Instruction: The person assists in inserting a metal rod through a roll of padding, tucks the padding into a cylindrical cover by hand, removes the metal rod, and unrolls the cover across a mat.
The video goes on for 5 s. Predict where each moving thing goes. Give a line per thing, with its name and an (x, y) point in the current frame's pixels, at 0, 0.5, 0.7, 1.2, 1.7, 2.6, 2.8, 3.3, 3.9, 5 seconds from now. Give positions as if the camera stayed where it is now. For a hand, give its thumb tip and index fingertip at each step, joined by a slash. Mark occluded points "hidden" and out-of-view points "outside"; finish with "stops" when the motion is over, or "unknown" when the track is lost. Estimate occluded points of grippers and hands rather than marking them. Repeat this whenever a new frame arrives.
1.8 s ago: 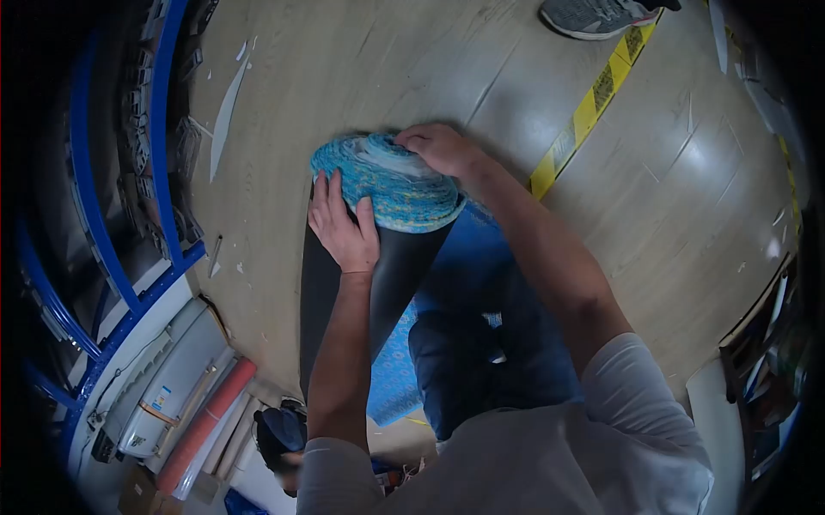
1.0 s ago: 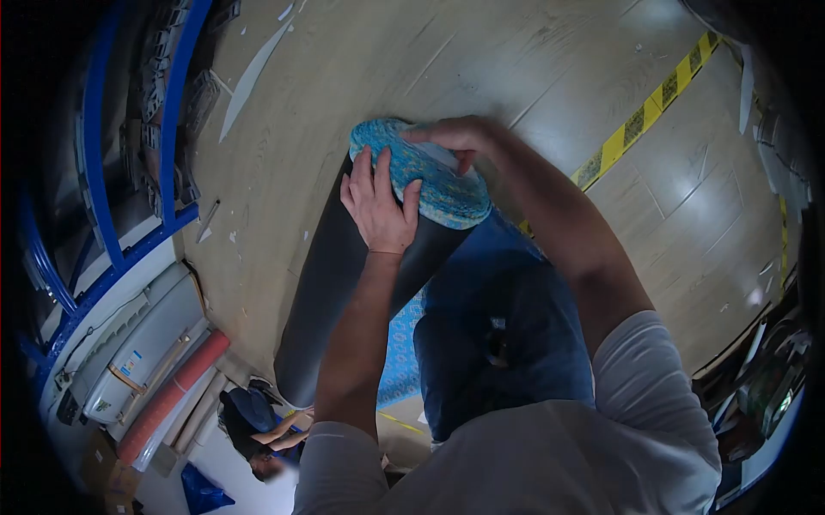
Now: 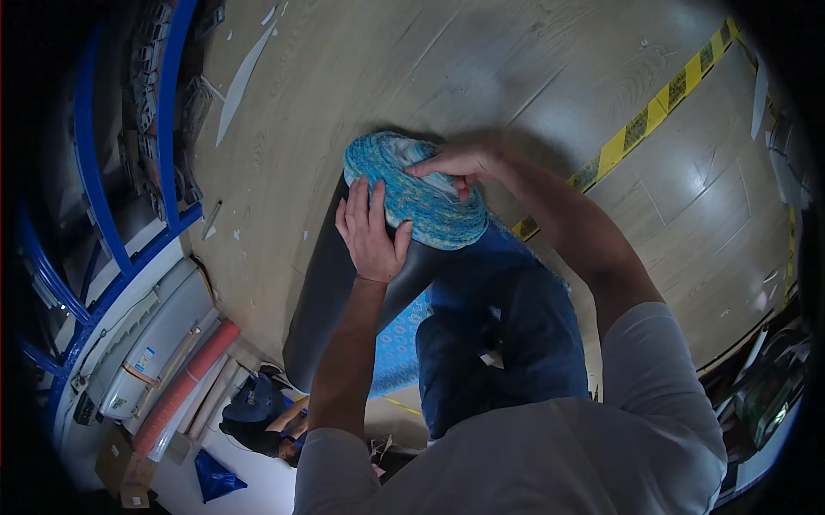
black and blue patterned fabric roll: (374, 257) (396, 253) (400, 257) (390, 269) (387, 263) (398, 258) stops
left hand: (412, 220)/(379, 181) (412, 222)/(379, 182) (412, 221)/(379, 182) (412, 221)/(379, 184) (413, 221)/(380, 182) (439, 162)/(439, 154) (431, 165)/(431, 159) stops
right hand: (405, 173)/(424, 189) (442, 188)/(439, 160) (434, 177)/(436, 169) (416, 182)/(434, 183) (422, 175)/(431, 162) (453, 177)/(449, 158) (449, 154)/(447, 156) (444, 156)/(446, 162) stops

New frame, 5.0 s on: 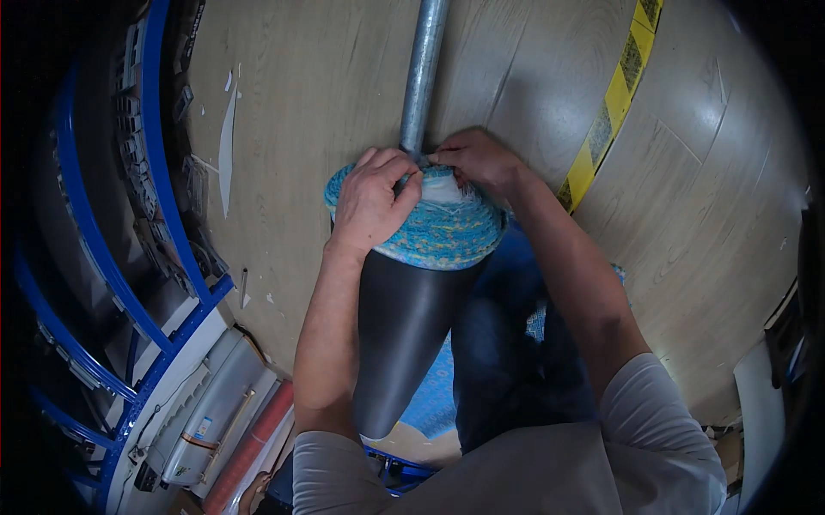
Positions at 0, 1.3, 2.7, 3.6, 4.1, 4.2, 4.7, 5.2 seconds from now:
black and blue patterned fabric roll: (412, 288) (411, 286) (412, 288) (421, 289) (422, 288) (423, 287) (414, 288) (369, 285)
long silver metal rod: (424, 67) (424, 67) (424, 67) (424, 67) (424, 67) (478, 62) (450, 71) (414, 40)
left hand: (416, 178)/(411, 174) (420, 176)/(414, 169) (423, 175)/(414, 171) (419, 171)/(412, 167) (417, 170)/(409, 167) (417, 169)/(409, 168) (411, 163)/(405, 164) (404, 298)/(354, 266)
right hand: (430, 159)/(433, 167) (436, 156)/(434, 164) (448, 171)/(439, 168) (453, 173)/(439, 165) (444, 166)/(436, 165) (429, 150)/(423, 144) (409, 148)/(427, 150) (407, 83)/(411, 97)

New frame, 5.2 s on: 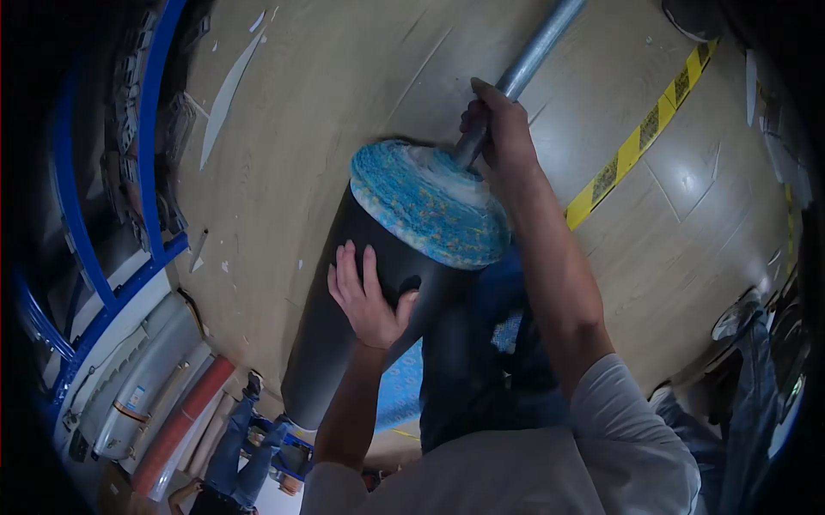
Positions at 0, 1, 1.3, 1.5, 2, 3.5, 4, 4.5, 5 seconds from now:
black and blue patterned fabric roll: (384, 270) (366, 302) (344, 346) (333, 363) (327, 331) (320, 254) (309, 261) (312, 248) (309, 260)
long silver metal rod: (531, 58) (525, 54) (501, 84) (501, 84) (501, 84) (501, 84) (419, 9) (426, 25) (412, 14)
left hand: (416, 290)/(368, 248) (414, 286)/(365, 248) (404, 345)/(349, 328) (394, 367)/(350, 361) (338, 364)/(295, 346) (305, 322)/(275, 312) (306, 321)/(275, 313) (307, 320)/(275, 311) (312, 326)/(280, 317)
right hand: (473, 84)/(468, 98) (465, 113)/(463, 127) (469, 149)/(467, 141) (431, 295)/(440, 245) (398, 177)/(372, 145) (369, 103)/(372, 117) (401, 36)/(396, 47) (405, 39)/(408, 49) (385, 78)/(384, 91)

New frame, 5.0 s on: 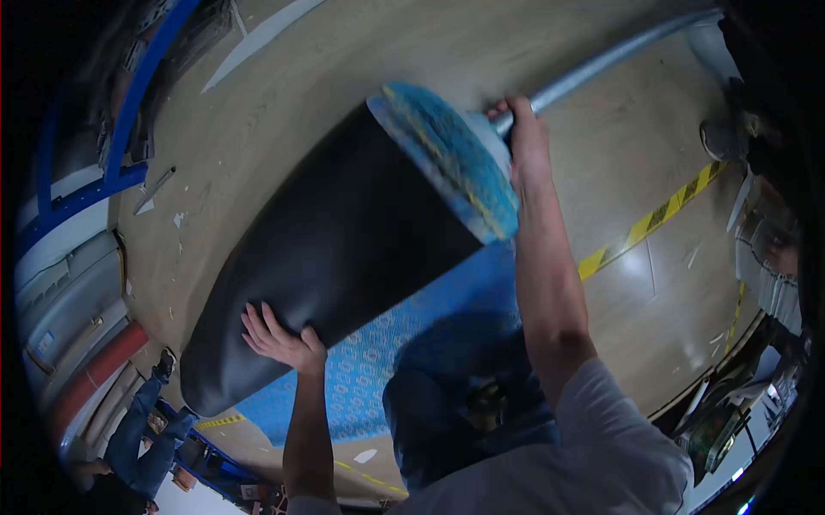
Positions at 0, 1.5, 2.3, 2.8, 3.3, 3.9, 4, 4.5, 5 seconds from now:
black and blue patterned fabric roll: (346, 242) (336, 246) (343, 281) (305, 266) (304, 286) (305, 250) (302, 255) (333, 219) (308, 227)
long silver metal rod: (599, 63) (601, 66) outside stops
left hand: (305, 325)/(261, 303) (299, 322)/(255, 299) (301, 261)/(265, 237) (276, 225)/(250, 204) (308, 272)/(264, 248) (255, 192)/(250, 184) (258, 201)/(249, 190) stops
right hand: (512, 89)/(501, 99) (560, 64)/(554, 70) (501, 204)/(499, 190) (349, 170)/(381, 111) (391, 250)/(417, 184) (281, 168)/(295, 139) (313, 184)/(320, 158) (477, 99)/(454, 105) (436, 66)/(421, 96)

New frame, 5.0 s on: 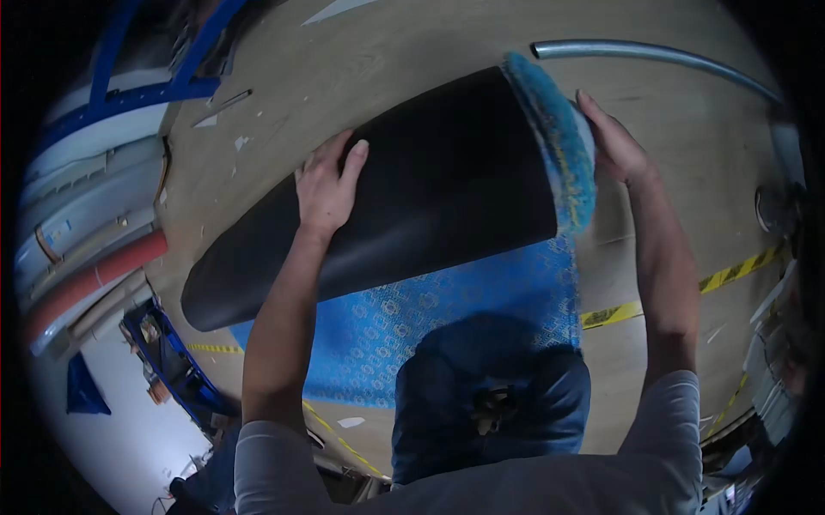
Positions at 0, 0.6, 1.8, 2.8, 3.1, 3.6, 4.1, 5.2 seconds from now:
black and blue patterned fabric roll: (406, 193) (364, 210) (397, 200) (410, 195) (396, 197) (373, 195) (371, 192) (428, 185)
right hand: (580, 89)/(546, 107) (579, 89)/(550, 109) (573, 122)/(552, 139) (568, 114)/(552, 136) (588, 98)/(569, 121) (565, 91)/(550, 117) (567, 95)/(548, 138) (566, 115)/(550, 144)

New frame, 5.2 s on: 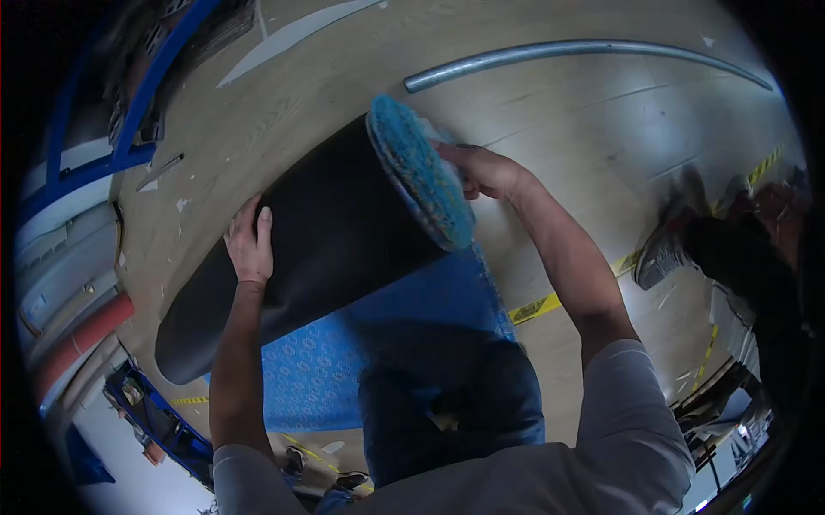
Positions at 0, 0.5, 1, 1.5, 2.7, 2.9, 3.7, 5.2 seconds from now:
black and blue patterned fabric roll: (322, 232) (285, 240) (262, 256) (268, 236) (303, 255) (295, 245) (345, 215) (351, 237)
left hand: (265, 212)/(256, 196) (268, 208)/(254, 192) (266, 206)/(251, 190) (258, 207)/(246, 193) (410, 161)/(317, 190) (413, 159)/(316, 187) (454, 167)/(384, 225) (463, 197)/(394, 224)
right hand: (431, 141)/(425, 169) (438, 143)/(436, 162) (428, 129)/(429, 155) (405, 96)/(391, 132) (433, 126)/(432, 141) (447, 143)/(439, 150) (445, 155)/(440, 153) (452, 162)/(436, 164)

